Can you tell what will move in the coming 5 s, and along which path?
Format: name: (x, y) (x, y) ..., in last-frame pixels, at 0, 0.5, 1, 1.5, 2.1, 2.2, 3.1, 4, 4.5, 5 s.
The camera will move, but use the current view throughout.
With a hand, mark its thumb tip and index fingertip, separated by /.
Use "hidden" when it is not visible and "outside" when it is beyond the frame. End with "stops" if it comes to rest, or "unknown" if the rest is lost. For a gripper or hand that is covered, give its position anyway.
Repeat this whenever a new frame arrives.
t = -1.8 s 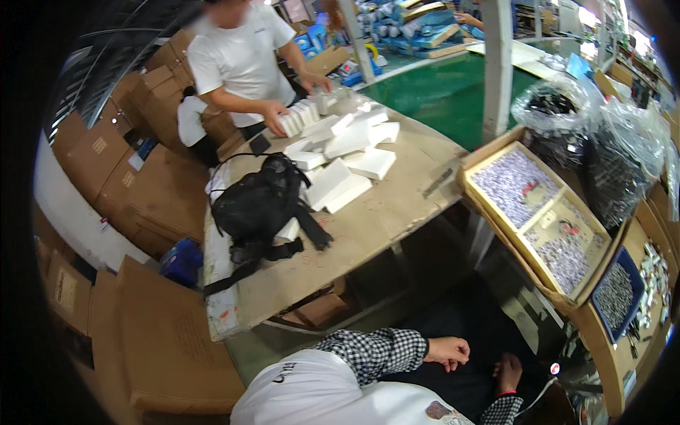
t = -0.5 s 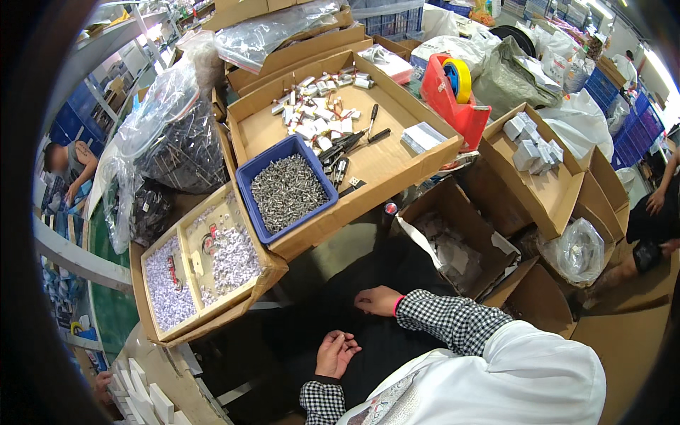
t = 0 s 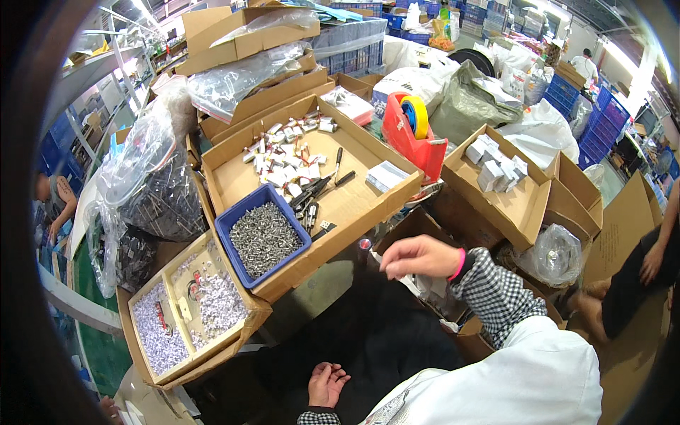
left hand: (328, 367)/(329, 364) (330, 365)/(333, 364) (333, 366)/(335, 364) (332, 365)/(334, 363) (333, 365)/(336, 362) (334, 366)/(337, 362) (335, 361)/(338, 357) (329, 355)/(332, 353) (342, 354)/(347, 353) (417, 295)/(419, 296)
right hand: (391, 269)/(381, 270) (345, 200)/(344, 200) (342, 164)/(342, 162) (339, 134)/(340, 131) (322, 161)/(326, 156) (324, 163)/(329, 157) (231, 256)/(225, 251) (452, 335)/(452, 332) (454, 390)/(452, 385) (506, 360)/(490, 370)

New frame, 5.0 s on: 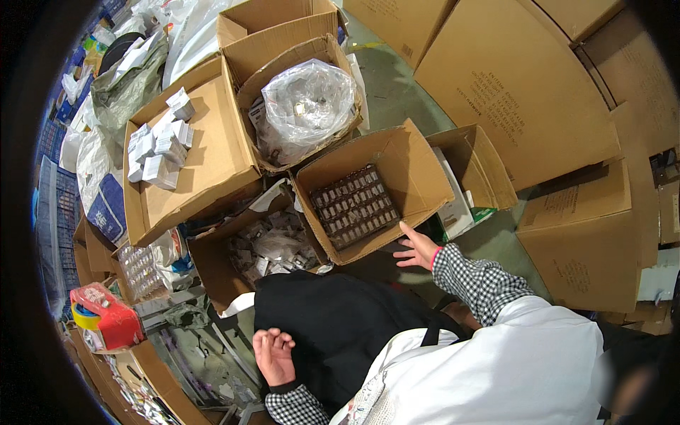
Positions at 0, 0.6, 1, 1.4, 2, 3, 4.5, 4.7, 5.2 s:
large carton with white and green flaps: (471, 178) (471, 178) (471, 178) (471, 178) (471, 178) (471, 178) (471, 167) (472, 161) (459, 151)
left hand: (263, 338)/(266, 333) (268, 351)/(268, 346) (263, 362)/(264, 358) (264, 372)/(263, 369) (255, 356)/(255, 353) (350, 355)/(347, 354) (462, 209)/(471, 204) (446, 205)/(444, 200) (451, 207)/(451, 199)
right hand: (402, 226)/(405, 232) (379, 241)/(374, 242) (375, 233)/(368, 233) (388, 226)/(379, 227) (399, 226)/(390, 226) (397, 236)/(389, 234) (463, 214)/(460, 215) (447, 224)/(447, 225) (421, 183)/(421, 197)

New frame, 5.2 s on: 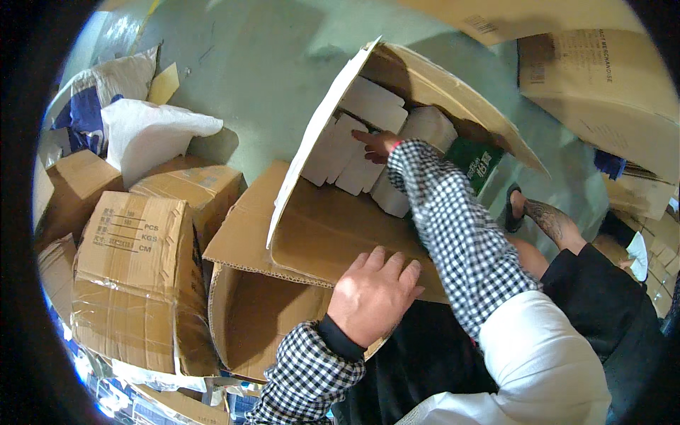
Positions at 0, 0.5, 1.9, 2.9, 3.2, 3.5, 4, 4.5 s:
stack of flat white box blanks: (358, 170) (374, 153) (370, 167) outside outside outside outside outside
large carton with white and green flaps: (377, 181) (388, 166) (377, 182) (439, 227) stops
left hand: (416, 289)/(412, 265) (408, 287)/(412, 265) (417, 278)/(416, 262) outside outside outside outside outside
right hand: (351, 140)/(367, 146) (324, 144)/(348, 142) (386, 160)/(374, 153) outside outside outside outside outside

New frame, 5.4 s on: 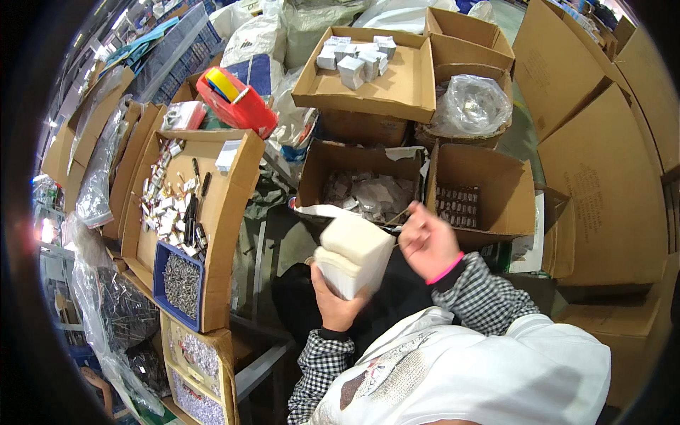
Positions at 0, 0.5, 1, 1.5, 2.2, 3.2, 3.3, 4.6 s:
stack of flat white box blanks: (354, 255) (301, 267) (310, 293) (319, 309) outside (160, 384) (153, 379) (140, 250)
thin rubber band: (398, 217) (394, 246) (470, 105) hidden hidden hidden hidden hidden
left hand: (363, 289)/(316, 259) (285, 286)/(299, 257) (295, 303)/(312, 282) (287, 332)/(301, 310) (183, 424)/(172, 400) (168, 422)/(159, 387) (159, 416)/(152, 381) (127, 252)/(138, 243)
right hand: (422, 205)/(415, 207) (400, 244)/(395, 251) (475, 102)/(473, 103) (416, 227)/(417, 229) (404, 253)/(405, 251) (355, 230)/(357, 234) (341, 228)/(342, 232) (196, 225)/(179, 216)

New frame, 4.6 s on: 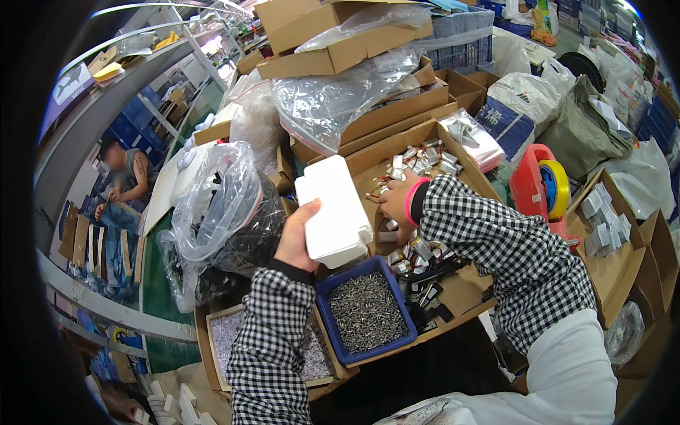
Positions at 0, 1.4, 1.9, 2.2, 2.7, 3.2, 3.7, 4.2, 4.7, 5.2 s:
small white folding box: hidden (334, 201) (356, 334) (349, 411) outside (372, 418) (388, 421) (418, 415) (415, 408) (419, 413)
left hand: (319, 202)/(333, 198) (299, 274)/(296, 260) (307, 417)/(318, 347) outside/(343, 379) outside/(363, 398) outside/(397, 394) (352, 423)/(409, 400) (395, 417)/(414, 398) (401, 410)/(398, 395) (407, 417)/(405, 407)
right hand: (405, 243)/(389, 211) (351, 187)/(363, 186) (375, 320)/(368, 322) (378, 395)/(372, 382) outside/(382, 417) (386, 420)/(388, 411) (410, 421)/(397, 396) (436, 412)/(426, 390) (432, 402)/(426, 385) (433, 404)/(426, 396)

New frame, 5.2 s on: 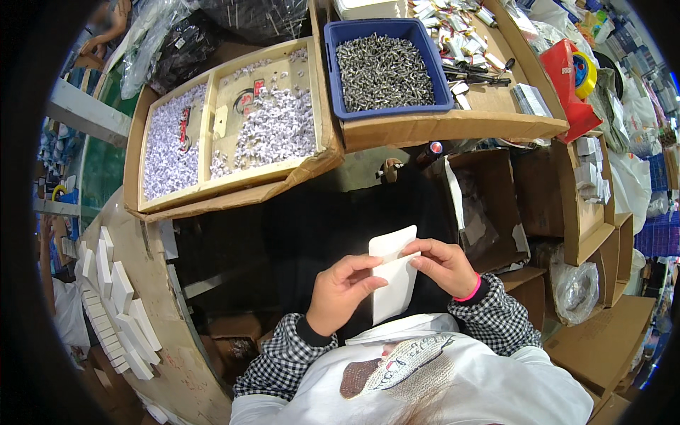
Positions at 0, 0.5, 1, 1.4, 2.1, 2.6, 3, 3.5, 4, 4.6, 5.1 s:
small white folding box: (393, 275) (387, 281) (385, 283) (391, 286) (394, 292) (391, 294) (395, 291) (394, 292) (393, 294) (381, 295) (380, 302)
left hand: (377, 279)/(377, 262) (363, 274)/(366, 248) (363, 258)/(376, 245) (377, 271)/(384, 258) (368, 282)/(419, 268) (360, 269)/(418, 273) (363, 261)/(421, 272) (372, 267)/(419, 272) (369, 266)/(419, 273) (362, 280)/(364, 253) (361, 291)/(362, 269)
right hand: (412, 265)/(404, 252) (410, 274)/(402, 241) (407, 260)/(398, 244) (409, 263)/(401, 255) (407, 267)/(394, 257) (402, 270)/(396, 257) (410, 257)/(404, 246) (408, 259)/(399, 249) (412, 261)/(400, 252) (398, 279)/(391, 250) (395, 283)/(390, 260)

